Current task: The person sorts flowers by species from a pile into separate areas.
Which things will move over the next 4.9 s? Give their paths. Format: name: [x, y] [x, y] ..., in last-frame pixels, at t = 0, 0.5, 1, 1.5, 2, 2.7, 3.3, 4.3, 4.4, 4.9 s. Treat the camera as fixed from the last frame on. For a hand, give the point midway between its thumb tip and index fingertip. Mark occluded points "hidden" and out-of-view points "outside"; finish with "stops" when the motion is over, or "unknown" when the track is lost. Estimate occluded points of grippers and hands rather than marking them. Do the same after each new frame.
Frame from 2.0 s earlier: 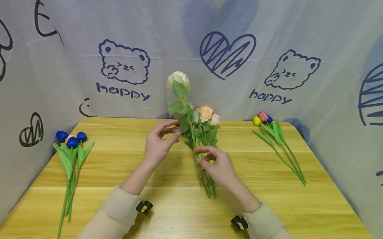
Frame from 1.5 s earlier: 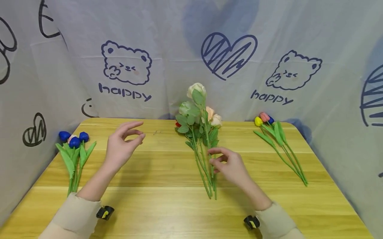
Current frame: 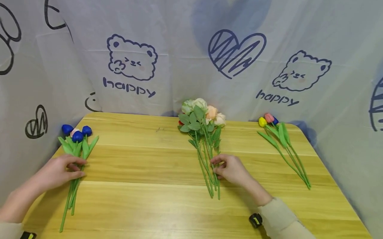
blue tulip: [84, 160] [86, 161] [97, 158] [99, 158] [99, 158] [106, 146] [152, 116] [202, 116] stops
left hand: [92, 166] [94, 168] [96, 169] [96, 169] [95, 169] [105, 158] [152, 133] [200, 130] stops
right hand: [209, 164] [210, 165] [210, 164] [210, 164] [210, 164] [219, 152] [217, 139] [199, 149] [200, 149] [202, 148]

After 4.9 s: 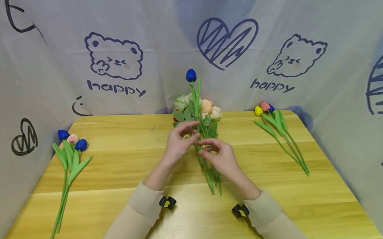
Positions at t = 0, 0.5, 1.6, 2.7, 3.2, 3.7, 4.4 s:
blue tulip: [196, 114] [200, 110] [259, 115] [282, 131] [281, 130] [282, 131] [283, 133]
blue tulip: [69, 182] [69, 182] [69, 182] [67, 182] [69, 180] [70, 178] [69, 172]
left hand: [197, 128] [197, 129] [119, 141] [76, 185] [74, 185] [73, 184] [71, 180]
right hand: [198, 146] [202, 144] [256, 145] [283, 153] [284, 152] [284, 152] [285, 147]

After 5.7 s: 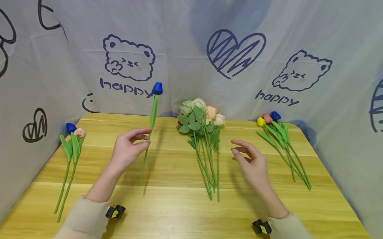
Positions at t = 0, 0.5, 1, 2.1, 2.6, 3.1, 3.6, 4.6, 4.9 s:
blue tulip: [151, 126] [187, 127] [198, 127] [212, 121] [238, 122] [258, 128] [273, 131] [280, 136] [279, 136]
left hand: [151, 135] [185, 135] [196, 135] [193, 134] [168, 135] [135, 142] [102, 154] [82, 169] [81, 168]
right hand: [230, 144] [202, 153] [191, 160] [208, 157] [232, 155] [253, 159] [270, 160] [279, 161] [280, 161]

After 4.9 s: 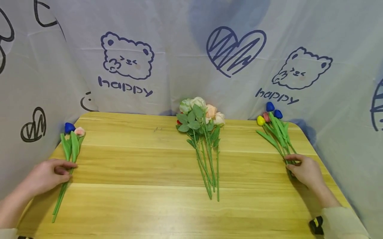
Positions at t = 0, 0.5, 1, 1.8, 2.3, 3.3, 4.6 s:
pale pink tulip: [74, 161] [81, 158] [83, 157] [86, 152] [109, 135] [180, 117] [193, 117]
left hand: [79, 168] [82, 168] [83, 168] [86, 163] [110, 147] [177, 131] [193, 130]
right hand: [280, 160] [279, 160] [279, 160] [279, 156] [270, 147] [206, 149] [192, 154]

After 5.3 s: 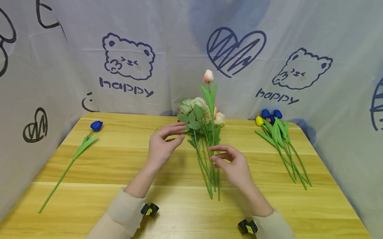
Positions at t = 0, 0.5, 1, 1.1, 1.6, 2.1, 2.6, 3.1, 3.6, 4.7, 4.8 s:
pale pink tulip: [212, 115] [244, 117] [271, 123] [273, 125] [286, 135] [286, 137] stops
blue tulip: [78, 155] [78, 155] [78, 155] [78, 155] [78, 155] [77, 154] [78, 155] [82, 154] [88, 155] [91, 149] [92, 147]
left hand: [183, 131] [150, 131] [113, 138] [107, 140] [87, 152] [80, 159] [78, 163] [76, 163] [77, 165] [85, 159] [88, 157]
right hand: [209, 151] [237, 150] [265, 153] [269, 154] [285, 158] stops

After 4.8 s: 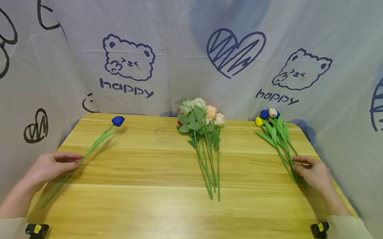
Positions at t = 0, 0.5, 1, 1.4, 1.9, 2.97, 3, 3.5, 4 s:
blue tulip: [92, 148] [118, 124] [154, 114] [178, 114] [193, 114] [231, 116] [234, 117] [273, 129] [277, 138]
left hand: [88, 158] [116, 140] [151, 131] [176, 129] [191, 129] [220, 141] [220, 142] [216, 153] [212, 157]
right hand: [286, 159] [269, 146] [234, 142] [208, 145] [196, 148] [233, 151] [236, 152] [275, 157] [280, 163]

